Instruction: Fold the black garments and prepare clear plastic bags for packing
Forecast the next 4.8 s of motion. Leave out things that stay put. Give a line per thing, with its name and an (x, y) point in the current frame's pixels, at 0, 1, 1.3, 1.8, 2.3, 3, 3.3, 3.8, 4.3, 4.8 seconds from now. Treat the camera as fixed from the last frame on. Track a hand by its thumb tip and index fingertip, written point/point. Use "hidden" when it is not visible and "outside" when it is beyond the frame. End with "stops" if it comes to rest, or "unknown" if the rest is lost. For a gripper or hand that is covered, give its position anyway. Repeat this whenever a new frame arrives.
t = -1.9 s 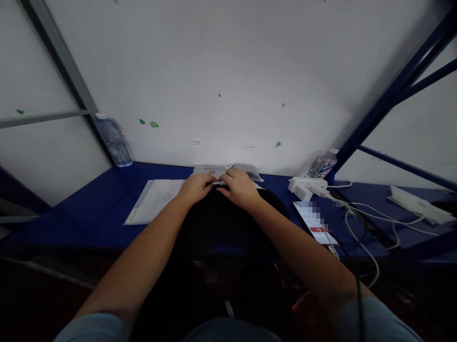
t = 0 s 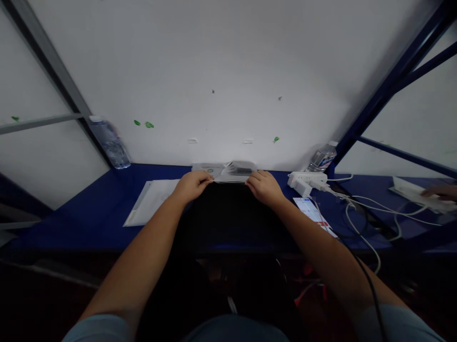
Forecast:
frosted plastic zip bag: (230, 179) (234, 184) (239, 184) (239, 185) (230, 185) (237, 193) (231, 192) (189, 186) (171, 194) (168, 193)
black garment: hidden hidden (249, 191) (244, 193) (241, 201) (246, 205) (244, 203) (231, 199) (225, 200) (213, 199)
left hand: (210, 181)/(214, 182) (220, 192)/(231, 183) (231, 196)/(239, 186) (234, 198)/(244, 188) (237, 201)/(247, 188) (211, 195)/(232, 181) (207, 190)/(226, 177) (165, 185)/(181, 169) (141, 213)/(158, 191) (185, 188)/(193, 178)
right hand: (246, 183)/(247, 185) (258, 189)/(257, 187) (250, 201)/(240, 197) (250, 194)/(244, 192) (237, 199)/(230, 191) (256, 202)/(235, 190) (256, 204)/(234, 196) (247, 203)/(226, 204) (246, 203)/(221, 201) (216, 211)/(220, 194)

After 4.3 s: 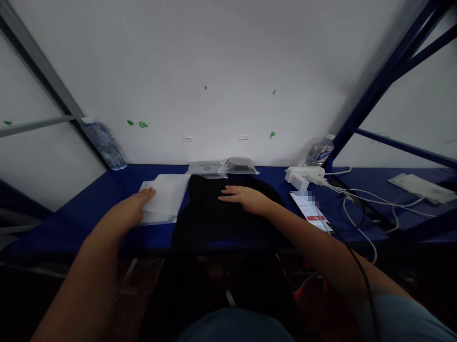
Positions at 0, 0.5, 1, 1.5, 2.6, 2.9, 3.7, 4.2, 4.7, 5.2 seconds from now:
black garment: (221, 198) (209, 197) (212, 196) (233, 199) (233, 200) (233, 200) (233, 200) (231, 201) (231, 201) (226, 201)
left hand: (137, 214)/(154, 191) (180, 187)/(188, 176) (200, 188)/(209, 178) (212, 191)/(217, 184) (218, 190)/(220, 185) (216, 188)/(219, 186) (220, 200)/(219, 189) (209, 187)/(211, 180) (208, 191)/(212, 183) (203, 189)/(206, 185)
right hand: (243, 199)/(217, 199) (211, 209)/(216, 192) (213, 205)/(214, 202) (258, 197)/(259, 182) (249, 207)/(251, 193) (248, 206)/(249, 194) (266, 194)/(260, 184) (254, 202)/(250, 192) (260, 202)/(254, 193) (240, 191)/(239, 183)

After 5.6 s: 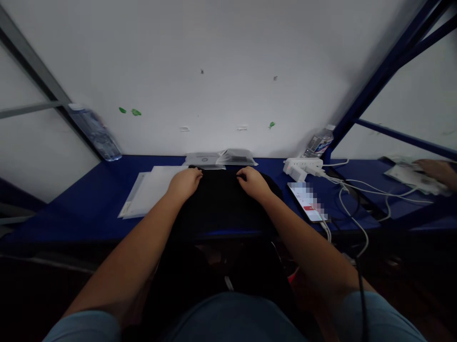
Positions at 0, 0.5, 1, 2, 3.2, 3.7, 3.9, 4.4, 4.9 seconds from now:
black garment: (223, 192) (226, 204) (224, 198) (222, 198) (229, 202) stops
left hand: (200, 177)/(204, 176) (202, 221)/(207, 225) (206, 184)/(207, 181) (202, 172)/(202, 172) (223, 195)/(221, 181) (223, 198)/(221, 183) (223, 198)/(221, 182) (218, 191)/(218, 180) (230, 167)/(236, 155)
right hand: (240, 177)/(236, 177) (248, 226)/(242, 224) (238, 184)/(237, 179) (235, 167)/(232, 168) (233, 197)/(237, 179) (230, 192)/(236, 177) (223, 188)/(222, 173) (223, 188)/(220, 178) (225, 194)/(222, 181)

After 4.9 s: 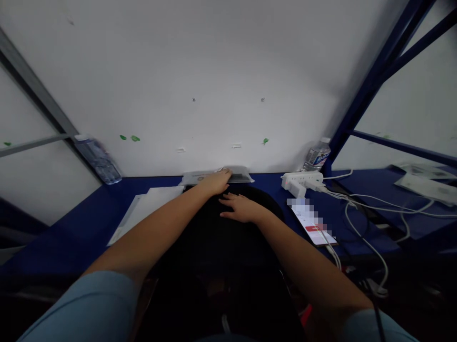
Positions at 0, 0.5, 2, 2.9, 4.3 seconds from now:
frosted plastic zip bag: (236, 175) (237, 172) (220, 189) (221, 190) (223, 184)
black garment: (238, 177) (239, 174) hidden hidden (224, 186)
left hand: (227, 185)/(232, 173) (228, 174)/(234, 170) (225, 200)/(229, 185) (223, 196)/(229, 190) (204, 184)/(209, 182)
right hand: (220, 216)/(218, 201) (220, 215)/(218, 200) (232, 196)/(232, 200) (231, 195)/(234, 199) (251, 184)/(251, 186)

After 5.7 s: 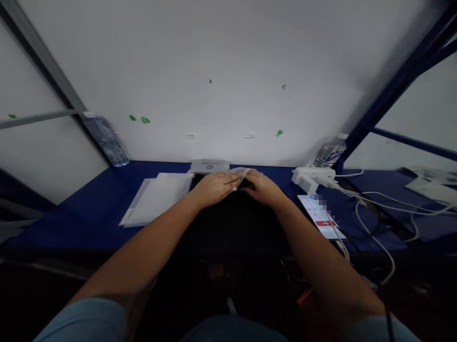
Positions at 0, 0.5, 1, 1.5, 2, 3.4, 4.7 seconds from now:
frosted plastic zip bag: (238, 177) (239, 178) (238, 176) (227, 173) (217, 171) (155, 200) (155, 200)
black garment: (244, 183) (243, 185) (249, 181) (246, 178) (241, 179) (212, 198) (242, 205)
left hand: (236, 189)/(245, 182) (232, 190)/(239, 172) (210, 180)/(224, 164) (203, 176)/(213, 161) (196, 173)/(210, 161) (192, 178)/(203, 167) (218, 218)/(228, 196)
right hand: (243, 188)/(234, 176) (243, 185)/(235, 175) (254, 184)/(239, 172) (252, 181)/(244, 174) (249, 183)/(245, 178) (202, 225)/(205, 200) (261, 214)/(268, 194)

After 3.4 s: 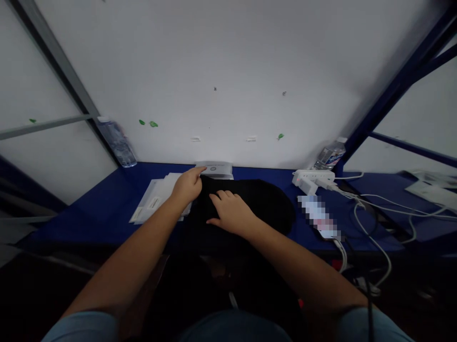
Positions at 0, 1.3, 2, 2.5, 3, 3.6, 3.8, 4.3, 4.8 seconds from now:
black garment: (216, 198) (244, 205) (221, 202) (240, 206) (243, 206) (239, 206) (238, 206) (238, 206) (241, 217)
left hand: (197, 179)/(208, 168) (221, 217)/(231, 196) (194, 198)/(211, 185) (220, 214)/(225, 194) (208, 204)/(227, 191) (217, 187)/(219, 180) (218, 188)/(219, 184) (217, 186)/(217, 184) (205, 214)/(209, 210)
right hand: (207, 223)/(210, 199) (263, 214)/(269, 194) (248, 207)/(236, 192) (279, 205)/(280, 183) (287, 205)/(279, 190) (266, 190)/(265, 178) (263, 191)/(261, 185) (268, 185)/(264, 184) (278, 222)/(272, 220)

